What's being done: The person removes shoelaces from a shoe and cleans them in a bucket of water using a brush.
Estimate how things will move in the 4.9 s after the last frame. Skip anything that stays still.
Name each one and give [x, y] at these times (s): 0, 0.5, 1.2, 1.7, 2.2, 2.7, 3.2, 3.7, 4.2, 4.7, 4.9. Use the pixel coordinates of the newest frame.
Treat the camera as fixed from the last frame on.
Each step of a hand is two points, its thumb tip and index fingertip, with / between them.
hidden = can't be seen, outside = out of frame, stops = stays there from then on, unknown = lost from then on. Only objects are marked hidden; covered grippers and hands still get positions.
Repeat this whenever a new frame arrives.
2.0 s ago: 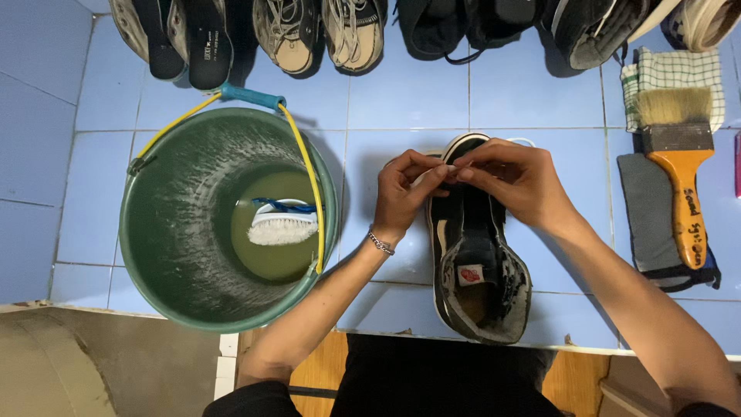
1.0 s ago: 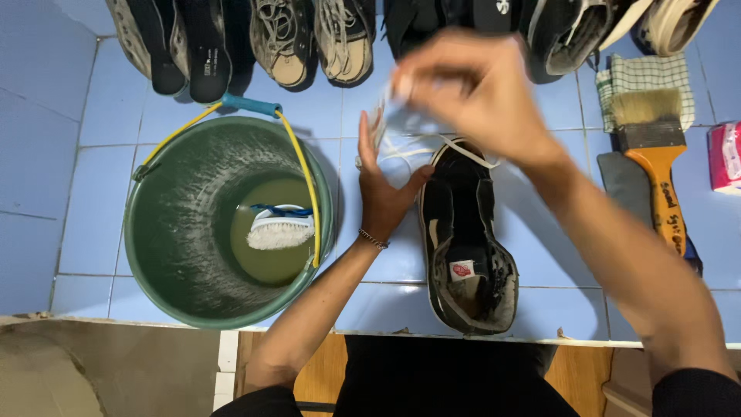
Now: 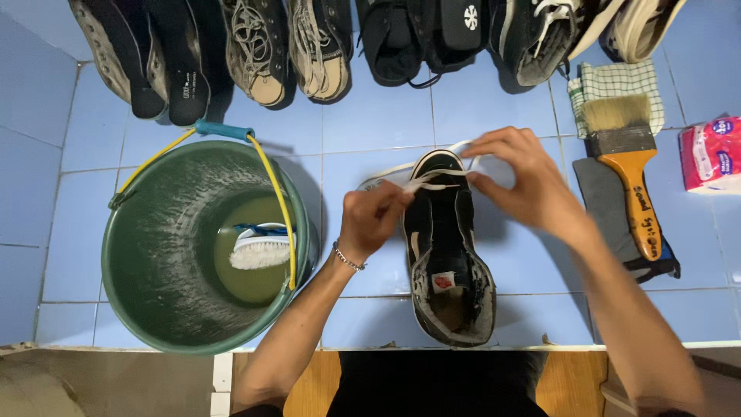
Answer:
white shoelace: [434, 177] [424, 184] [450, 186] [438, 179] [441, 195] [428, 203] [440, 190] [443, 182] [438, 175] [430, 182] [429, 178]
left hand: [412, 198]/[403, 212] [411, 202]/[405, 214] [395, 183]/[411, 199] [397, 193]/[406, 207] [439, 208]/[435, 222] [443, 197]/[431, 223] [418, 195]/[369, 245] [381, 148]/[360, 190] [387, 143]/[365, 178] [373, 151]/[360, 181] [361, 154]/[352, 188]
right hand: [469, 185]/[462, 161] [452, 190]/[445, 189] [488, 201]/[485, 199] [465, 188]/[463, 204] [450, 210]/[453, 201] [420, 249]/[422, 259] [480, 189]/[472, 188] [505, 202]/[479, 218] [497, 188]/[517, 211] [493, 197]/[526, 218] [505, 175]/[527, 204]

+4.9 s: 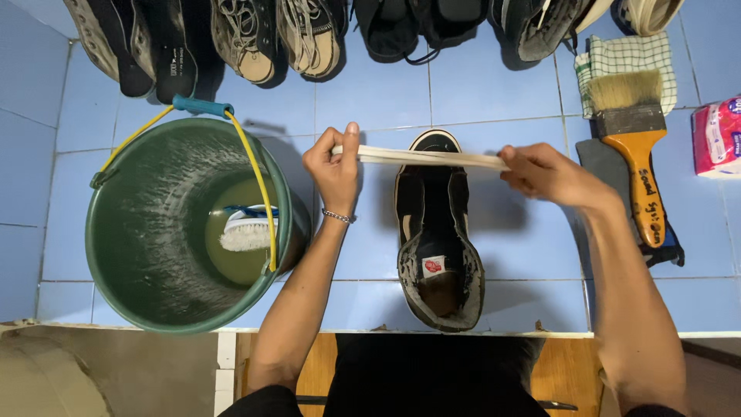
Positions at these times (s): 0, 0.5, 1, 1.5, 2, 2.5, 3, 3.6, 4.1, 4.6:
white shoelace: [423, 158] [425, 156] [447, 153] [471, 164] [454, 168] [451, 177] [433, 187] [430, 185] [436, 179] [436, 178]
left hand: [351, 132]/[342, 168] [349, 133]/[343, 165] [425, 149]/[396, 107] [472, 178]/[457, 182] [452, 181]/[428, 184] [445, 189]/[423, 192] [442, 198]/[437, 192] [439, 191]/[425, 201] [434, 185]/[419, 195] [431, 182]/[414, 194]
right hand: [503, 155]/[525, 186] [500, 160]/[511, 184] [501, 154]/[502, 173] [494, 154]/[499, 177] [486, 161]/[498, 189] [487, 180]/[478, 200] [435, 206]/[439, 193] [447, 198]/[457, 201] [463, 180]/[470, 192] [456, 179]/[470, 197]

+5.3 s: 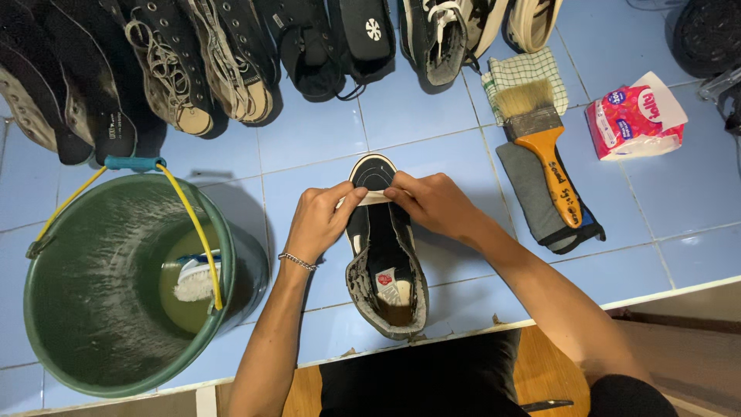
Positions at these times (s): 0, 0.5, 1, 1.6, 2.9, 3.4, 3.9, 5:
left hand: [364, 196]/[349, 217] [359, 195]/[349, 213] [366, 201]/[357, 194] [359, 200]/[350, 204] [385, 205]/[382, 199] [367, 198]/[366, 199] [369, 202]/[361, 205] [376, 210]/[368, 212]
right hand: [389, 195]/[405, 205] [391, 194]/[406, 204] [395, 186]/[409, 200] [397, 182]/[411, 196] [391, 191]/[408, 204] [393, 187]/[402, 198] [392, 191]/[402, 199] [377, 215]/[377, 207]

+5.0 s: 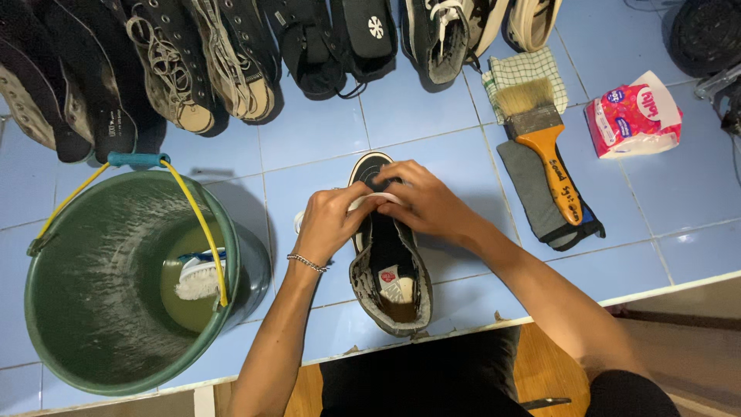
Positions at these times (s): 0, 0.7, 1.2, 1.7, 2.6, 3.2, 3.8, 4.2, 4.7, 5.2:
white shoelace: [373, 198] [380, 173] [372, 194] [373, 188] [396, 204] [371, 188] [383, 170] [369, 192] [383, 192] [376, 182]
left hand: [379, 208]/[371, 210] [348, 187]/[337, 210] [396, 215]/[364, 153] [376, 207]/[371, 207] [379, 207]/[365, 223] [355, 192]/[343, 211] [359, 189]/[330, 146] [370, 208]/[377, 208] [388, 233]/[351, 231] [323, 197]/[323, 206]
right hand: [380, 213]/[380, 204] [423, 168]/[424, 181] [395, 190]/[407, 200] [389, 184]/[410, 182] [387, 221]/[374, 191] [395, 188]/[402, 202] [397, 174]/[403, 183] [364, 204]/[384, 204] [393, 186]/[416, 197] [439, 159]/[432, 187]

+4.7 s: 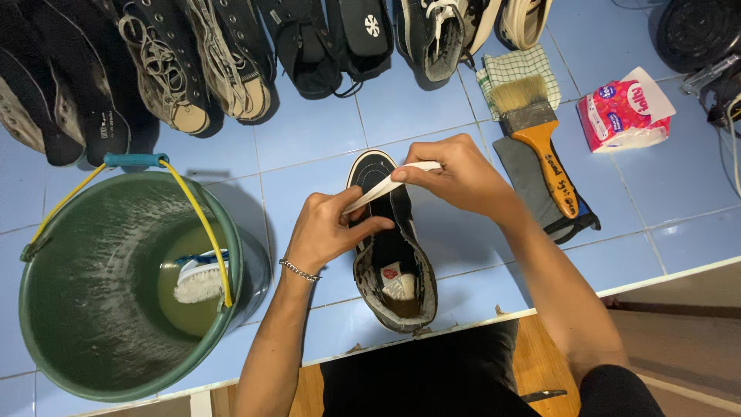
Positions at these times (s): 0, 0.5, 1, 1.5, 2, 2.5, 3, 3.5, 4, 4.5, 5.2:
black high-top sneaker: [391, 243] [391, 243] [389, 238] [407, 229] [402, 213] [383, 154] [360, 132] stops
white shoelace: [384, 186] [379, 177] [451, 299] [489, 257] [502, 212] [476, 150] [473, 128] [456, 207] [426, 204] [436, 205] [461, 222]
green bucket with yellow handle: [133, 285] [133, 285] [133, 285] [133, 285] [133, 285] [133, 285] [133, 285] [133, 285] [258, 238] [284, 239] [325, 273]
left hand: [390, 228]/[353, 226] [325, 193]/[324, 202] [371, 167]/[366, 144] [341, 179]/[333, 155] [321, 238]/[301, 214] [313, 196]/[291, 174] [318, 180]/[287, 157] [333, 332]/[321, 294] [211, 354]/[186, 308] [242, 285]/[189, 268] [273, 335]/[231, 307]
right hand: [396, 181]/[419, 191] [442, 152]/[435, 180] [385, 362]/[454, 314] [441, 306]/[475, 263] [478, 222]/[518, 239] [456, 154]/[465, 156] [452, 137]/[464, 132] [456, 203]/[449, 207] [432, 207]/[417, 214] [436, 215]/[422, 216] [453, 227]/[435, 238]

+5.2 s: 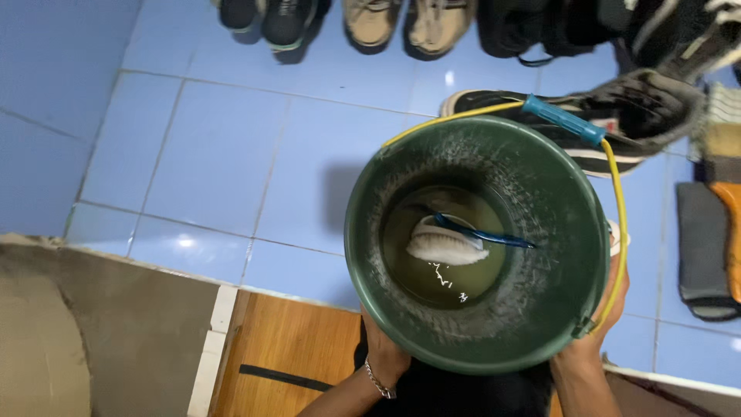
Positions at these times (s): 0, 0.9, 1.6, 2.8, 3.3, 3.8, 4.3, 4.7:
white shoelace: [617, 237] [621, 251] [417, 283] [422, 281] [450, 266] [466, 276] [556, 239] [588, 252]
left hand: [380, 286]/[336, 242] [336, 278]/[320, 219] [390, 236]/[410, 223] [380, 229]/[397, 206] [389, 233]/[401, 209] [490, 348]/[490, 231] [492, 273]/[450, 253] [432, 285]/[406, 272]
right hand: [601, 239]/[574, 244] [646, 280]/[623, 274] [500, 308]/[407, 305] [497, 317]/[469, 321] [520, 294]/[482, 283] [515, 300]/[475, 283] [619, 238]/[633, 216] [627, 257]/[667, 231]

